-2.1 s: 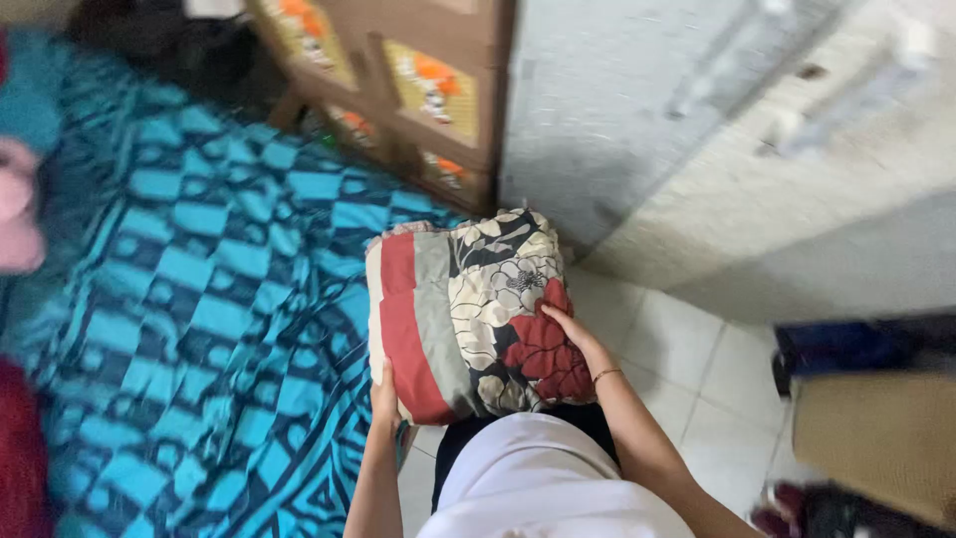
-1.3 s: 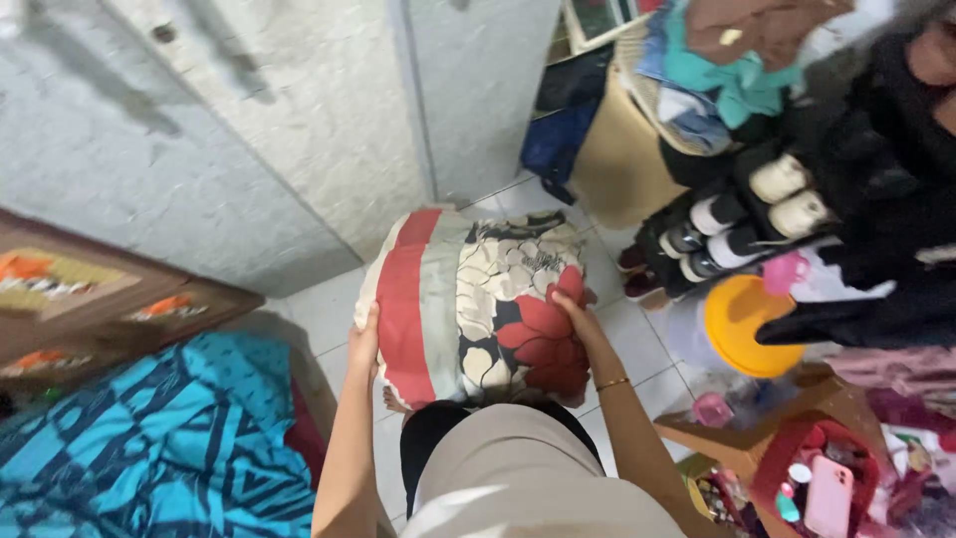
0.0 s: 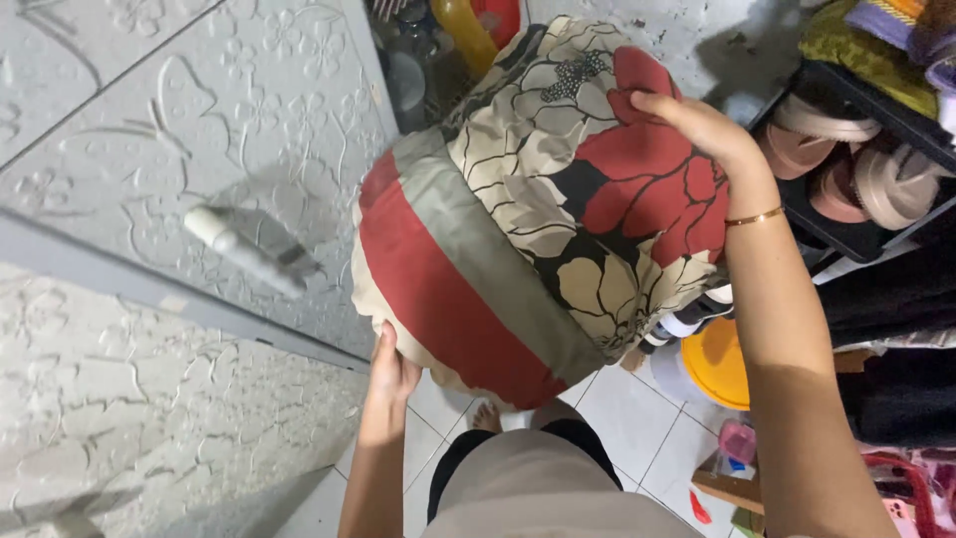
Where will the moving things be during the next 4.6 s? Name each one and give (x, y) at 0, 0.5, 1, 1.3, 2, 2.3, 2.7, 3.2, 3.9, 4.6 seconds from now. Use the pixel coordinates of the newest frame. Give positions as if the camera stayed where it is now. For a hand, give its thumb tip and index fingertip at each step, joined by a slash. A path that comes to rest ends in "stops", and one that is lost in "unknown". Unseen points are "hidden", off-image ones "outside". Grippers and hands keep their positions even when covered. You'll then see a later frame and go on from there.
folded floral blanket with red and grey stripes: (538, 217) (546, 156) (540, 150) (542, 142) (535, 150) (541, 145) (539, 163) (547, 143) stops
left hand: (382, 326)/(401, 297) (420, 238)/(422, 204) (467, 131)/(479, 136) (477, 111)/(483, 111) (466, 136)/(468, 135) (473, 141)/(493, 130) (483, 176)/(498, 165) (482, 158)/(452, 158) (500, 156)/(509, 168) (484, 175)/(482, 192)
right hand: (641, 96)/(634, 115) outside (595, 1)/(614, 9) outside (595, 30)/(628, 23) outside/(619, 11) (610, 49)/(624, 57) (609, 37)/(642, 18) (621, 87)/(671, 78) (609, 96)/(654, 78)

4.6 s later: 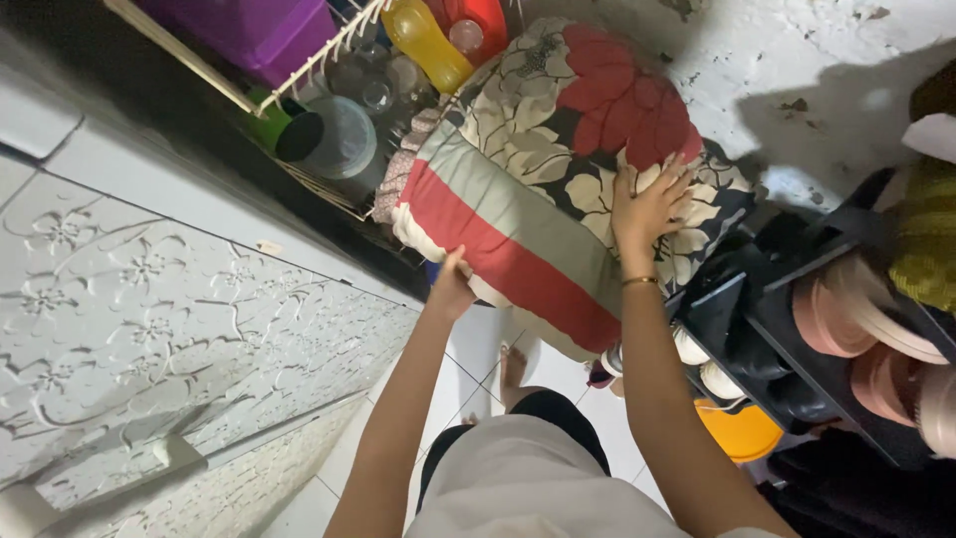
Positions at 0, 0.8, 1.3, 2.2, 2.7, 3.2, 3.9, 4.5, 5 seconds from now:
left hand: (461, 248)/(458, 269) (464, 275)/(450, 268) (467, 329)/(433, 295) outside outside outside outside outside outside
right hand: (619, 171)/(681, 154) (614, 221)/(679, 189) (540, 290)/(591, 248) outside/(342, 505) outside outside outside outside outside

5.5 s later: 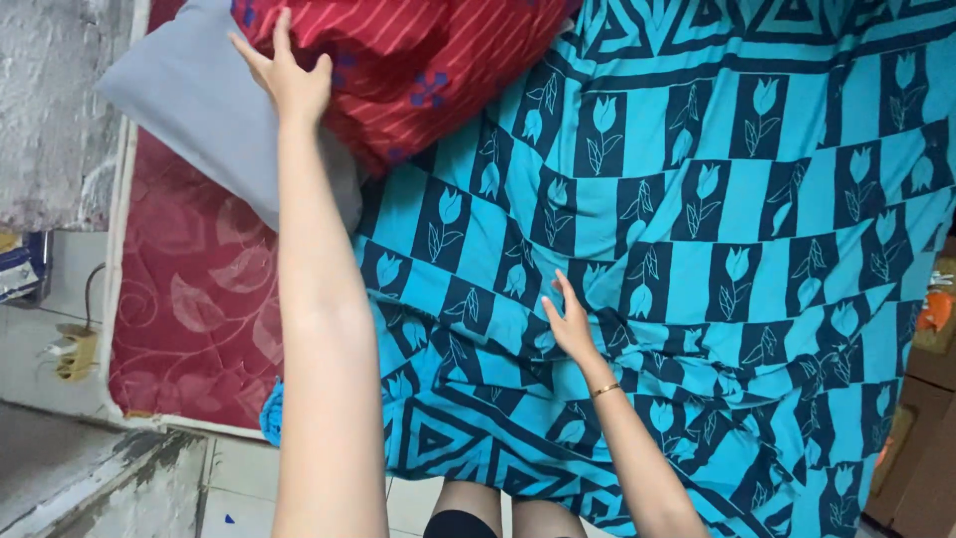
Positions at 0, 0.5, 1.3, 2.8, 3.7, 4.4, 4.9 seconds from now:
red striped pillow with blue crosses: (411, 52) (431, 63) (514, 205) (594, 508) (563, 430) (564, 433) (550, 437)
left hand: (326, 55)/(276, 8) (352, 30)/(354, 28) (615, 494)/(622, 486) outside (441, 462)/(427, 459) (472, 507)/(465, 491) (467, 528)/(451, 532)
right hand: (543, 300)/(559, 270) (542, 298)/(557, 269) (554, 396)/(597, 320) outside (498, 501)/(503, 468) (466, 463)/(463, 439) (507, 504)/(503, 491)

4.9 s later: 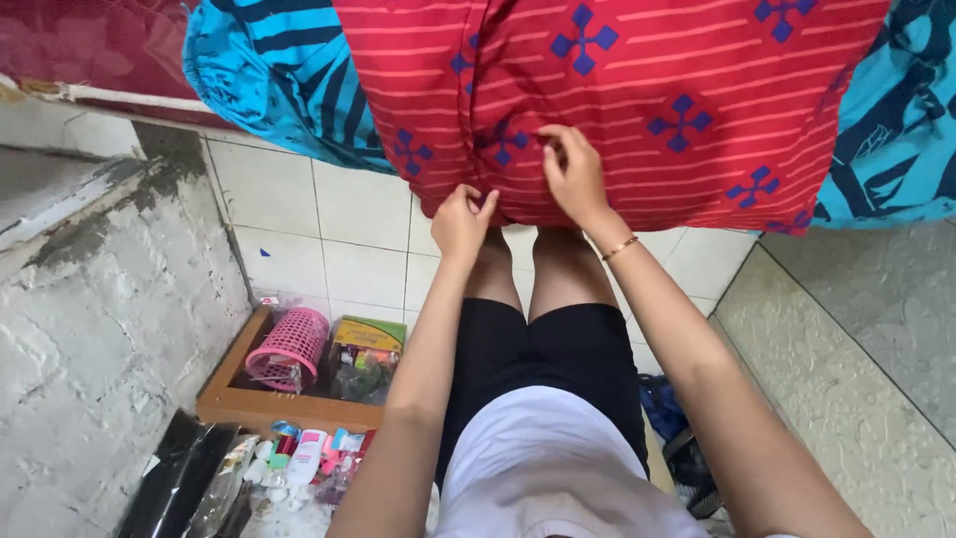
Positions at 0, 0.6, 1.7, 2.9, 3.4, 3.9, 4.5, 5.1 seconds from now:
red striped pillow with blue crosses: (605, 93) (603, 91) (616, 76) (596, 28) outside outside outside outside
left hand: (495, 193)/(476, 199) (453, 205)/(459, 201) (418, 203)/(423, 191) outside (413, 126)/(419, 123) outside outside outside
right hand: (547, 148)/(541, 131) (730, 164)/(749, 149) (867, 204)/(857, 183) outside (715, 154)/(691, 152) outside (879, 20)/(846, 32) outside

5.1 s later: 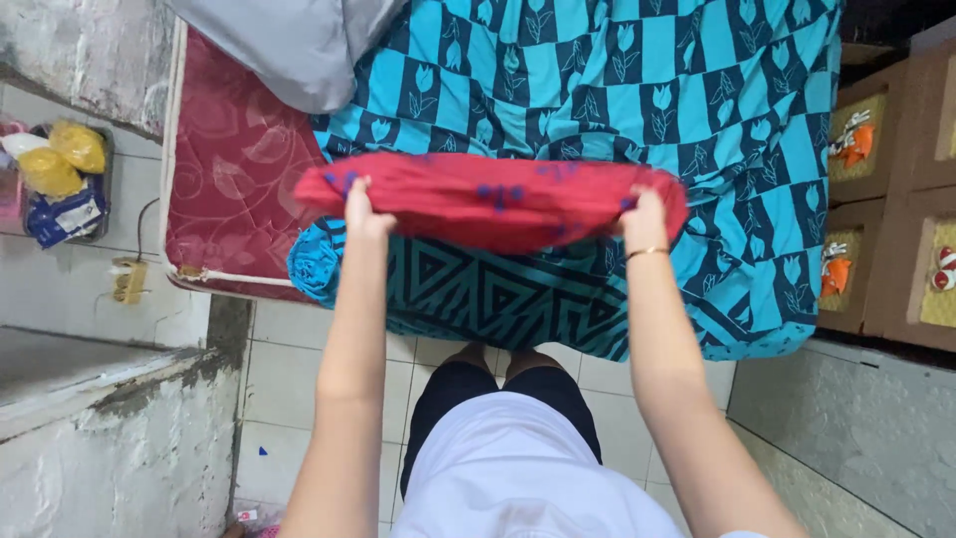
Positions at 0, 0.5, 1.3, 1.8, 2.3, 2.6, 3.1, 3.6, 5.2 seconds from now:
red striped pillow with blue crosses: (496, 199) (527, 196) (517, 198) (519, 228) (501, 218) (480, 206) (497, 212) (494, 215) (496, 203)
left hand: (372, 175)/(381, 169) (390, 281)/(395, 283) (408, 246)/(418, 251) (429, 322)/(428, 331) (420, 256)/(414, 256) (357, 178)/(337, 181) (430, 273)/(429, 278) (455, 250)/(432, 227) (383, 121)/(380, 120)
right hand: (635, 185)/(636, 181) (631, 293)/(629, 293) (619, 277)/(617, 274) (617, 269)/(642, 251) (590, 202)/(596, 197) (609, 269)/(609, 273) (576, 252)/(573, 258) (544, 236)/(560, 213) unknown

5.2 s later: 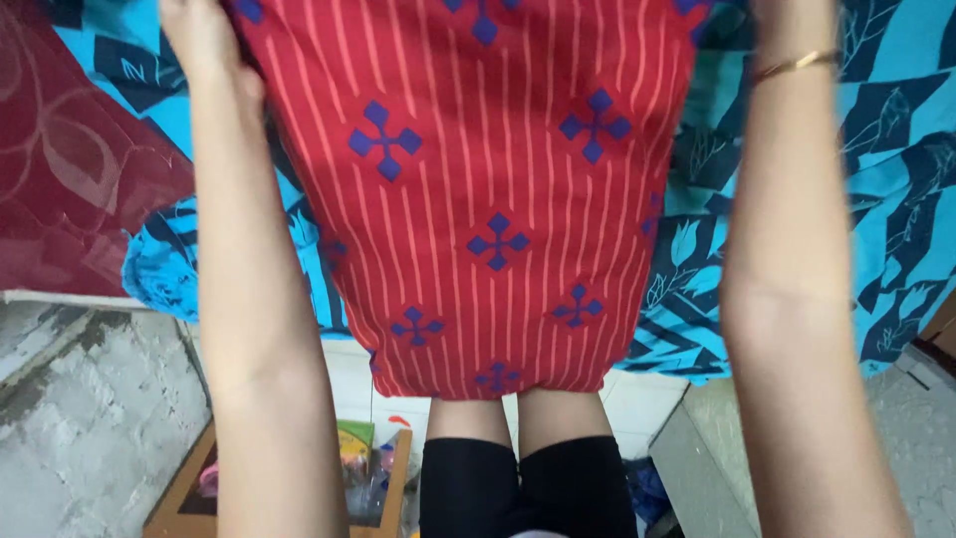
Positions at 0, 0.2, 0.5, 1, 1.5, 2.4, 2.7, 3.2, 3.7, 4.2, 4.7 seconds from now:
red striped pillow with blue crosses: (490, 164) (493, 164) (483, 187) (480, 227) (482, 256) (499, 222) (483, 233) (481, 203) (496, 244) (578, 271) (587, 258)

